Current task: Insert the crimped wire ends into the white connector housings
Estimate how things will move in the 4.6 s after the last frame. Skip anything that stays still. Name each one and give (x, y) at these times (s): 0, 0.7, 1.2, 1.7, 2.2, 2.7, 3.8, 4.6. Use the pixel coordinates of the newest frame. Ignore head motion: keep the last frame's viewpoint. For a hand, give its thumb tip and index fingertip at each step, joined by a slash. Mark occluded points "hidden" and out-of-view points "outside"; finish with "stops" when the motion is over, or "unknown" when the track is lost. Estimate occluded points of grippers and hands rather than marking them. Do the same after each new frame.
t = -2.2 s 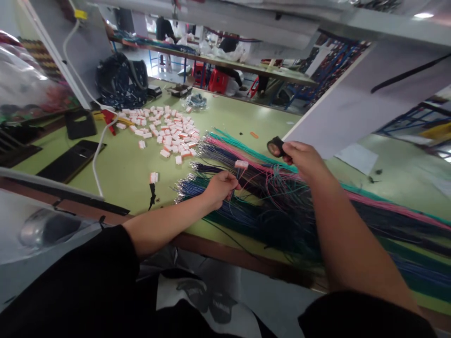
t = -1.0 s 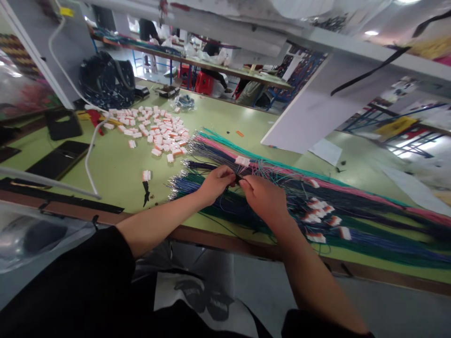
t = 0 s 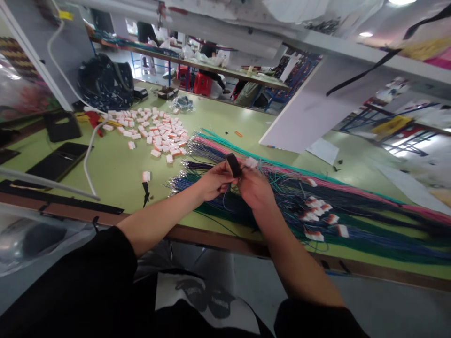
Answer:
black tape roll: (233, 165) hidden hidden (236, 213) (328, 208) (328, 222) (243, 157) (243, 157)
white connector with wire harness: (250, 163) (242, 164) (226, 159) (223, 164) (303, 199) (313, 211) hidden hidden
white connector housing: (146, 177) (146, 177) (146, 177) (146, 177) (146, 177) (146, 177) hidden (168, 197)
dark green wire: hidden hidden hidden hidden hidden hidden (207, 186) (188, 202)
left hand: (238, 177)/(233, 172) (229, 174)/(235, 173) (227, 169)/(224, 177) (235, 173)/(226, 181) (279, 203)/(276, 199) (280, 233)/(285, 212) (147, 177)/(152, 179) (172, 189)/(175, 187)
right hand: (241, 169)/(240, 166) (230, 177)/(226, 174) (229, 177)/(228, 181) (231, 218)/(227, 227) (296, 203)/(308, 189) (315, 214)/(326, 217) (206, 184)/(206, 188) (191, 204)/(187, 204)

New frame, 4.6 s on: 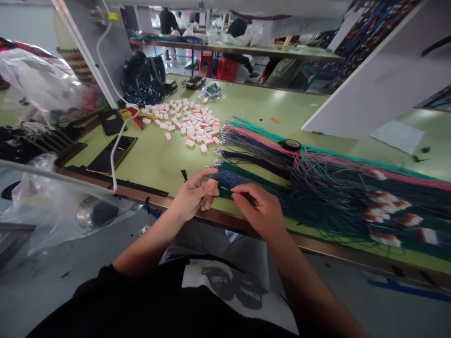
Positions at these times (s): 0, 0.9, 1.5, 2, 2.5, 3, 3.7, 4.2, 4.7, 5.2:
white connector housing: (212, 186) (222, 187) (225, 193) (226, 200) (224, 196) (221, 199) (219, 194) (216, 189) stops
dark green wire: (232, 192) (236, 200) (236, 201) (233, 205) (229, 202) hidden hidden hidden hidden hidden
blue wire: hidden hidden hidden hidden hidden hidden (238, 175) (229, 195) (228, 195) (223, 196)
left hand: (217, 178)/(217, 177) (224, 187)/(231, 179) (232, 196)/(236, 189) (232, 202)/(237, 198) (232, 197)/(232, 192) (226, 202)/(231, 197) (222, 195)/(225, 189) (220, 191)/(219, 185) (222, 190)/(220, 186) (223, 191)/(221, 188)
right hand: (235, 193)/(230, 194) (239, 201)/(238, 210) (239, 201)/(236, 208) (231, 202)/(231, 211) (230, 204)/(227, 211) (235, 192)/(233, 197) (240, 178)/(235, 175) (233, 194)/(231, 200) (231, 196)/(229, 202) (225, 196)/(223, 202)

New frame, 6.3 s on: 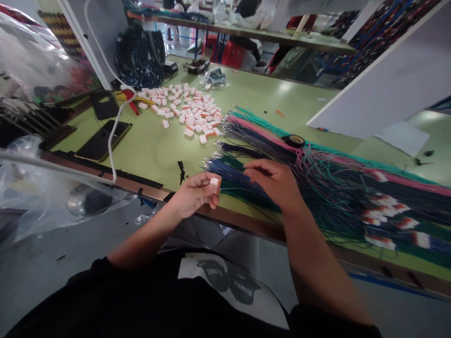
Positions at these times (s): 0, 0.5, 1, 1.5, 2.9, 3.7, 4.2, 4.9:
blue wire: (245, 170) (229, 187) (226, 190) (222, 192) hidden hidden hidden hidden
black wire: hidden hidden hidden hidden (271, 151) (227, 183) stops
left hand: (218, 187)/(219, 180) (218, 187)/(220, 179) (219, 186)/(219, 179) (223, 190)/(221, 184) (221, 186)/(219, 181) (221, 185)/(220, 176) (225, 184)/(221, 177) (230, 187)/(222, 182)
right hand: (247, 169)/(243, 167) (234, 187)/(233, 193) (231, 190)/(230, 196) (224, 192)/(222, 200) (273, 152)/(269, 151) (232, 183)/(231, 191) (230, 183)/(229, 192) (225, 185)/(223, 191)

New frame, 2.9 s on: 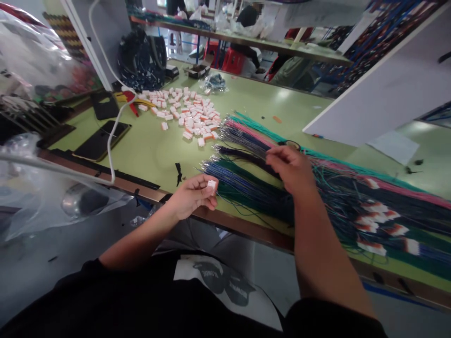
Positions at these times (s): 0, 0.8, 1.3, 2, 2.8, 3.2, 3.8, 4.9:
white connector housing: (211, 185) (212, 181) (213, 182) (215, 186) (227, 189) (222, 183) stops
black wire: (267, 156) (223, 186) (222, 186) (221, 186) hidden hidden hidden hidden
gray wire: hidden hidden hidden hidden (275, 145) (276, 146) (231, 178) (225, 183)
left hand: (217, 188)/(216, 183) (217, 187)/(216, 179) (221, 186)/(217, 180) (226, 189)/(219, 184) (238, 192)/(231, 187) (231, 185)/(227, 182) (224, 182)/(224, 176) (228, 183)/(223, 180)
right hand: (269, 157)/(265, 155) (228, 186)/(226, 193) (226, 185)/(225, 195) (222, 188)/(219, 194) (278, 144)/(272, 144) (274, 143)/(268, 147) (234, 180)/(231, 182) (226, 184)/(226, 189)

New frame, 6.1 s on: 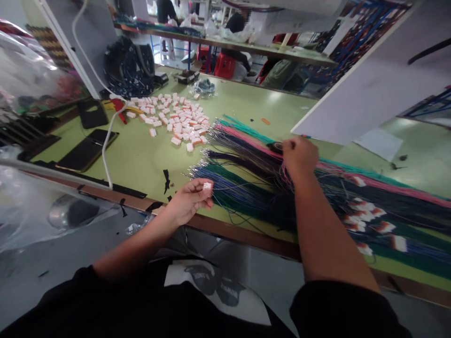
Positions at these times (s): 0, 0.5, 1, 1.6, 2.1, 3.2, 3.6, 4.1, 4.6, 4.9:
black tape roll: (278, 147) (278, 147) (278, 147) (278, 147) (278, 147) (272, 144) (283, 138) (294, 141) stops
gray wire: (283, 144) (229, 171) (218, 184) (212, 185) (214, 183) hidden hidden hidden hidden hidden
pink wire: hidden hidden hidden hidden hidden hidden hidden (256, 141) (251, 144) (246, 147)
right hand: (282, 143)/(276, 147) (229, 172)/(226, 176) (223, 184)/(221, 189) (215, 183)/(216, 190) (218, 184)/(217, 190) (276, 145)/(272, 144) (286, 145)/(283, 145) (254, 145)/(253, 149) unknown

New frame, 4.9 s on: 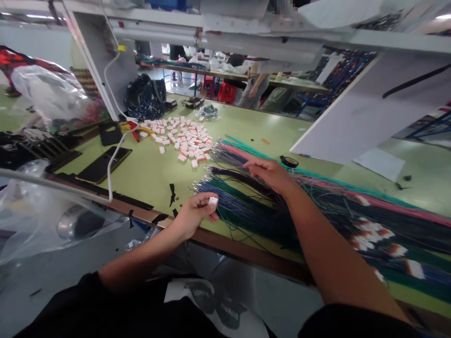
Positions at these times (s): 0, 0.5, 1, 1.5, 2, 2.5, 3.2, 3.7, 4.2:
white connector housing: (213, 201) (224, 177) (229, 181) (230, 183) (230, 189) (226, 183) stops
pink wire: (246, 165) (244, 179) (243, 186) (243, 188) (271, 189) hidden hidden hidden hidden
teal wire: hidden hidden hidden hidden hidden (270, 153) (288, 149) (235, 177) (240, 183)
left hand: (221, 204)/(218, 198) (230, 183)/(230, 177) (233, 185)/(235, 179) (236, 189)/(236, 182) (233, 194)/(238, 187) (234, 187)/(230, 182) (231, 188)/(230, 183) stops
right hand: (248, 166)/(242, 167) (246, 181)/(241, 183) (247, 187)/(244, 191) (247, 188)/(245, 193) (238, 190)/(235, 196) (269, 157)/(266, 156) (293, 146)/(290, 148) (236, 177)/(230, 180) (242, 182)/(239, 184)

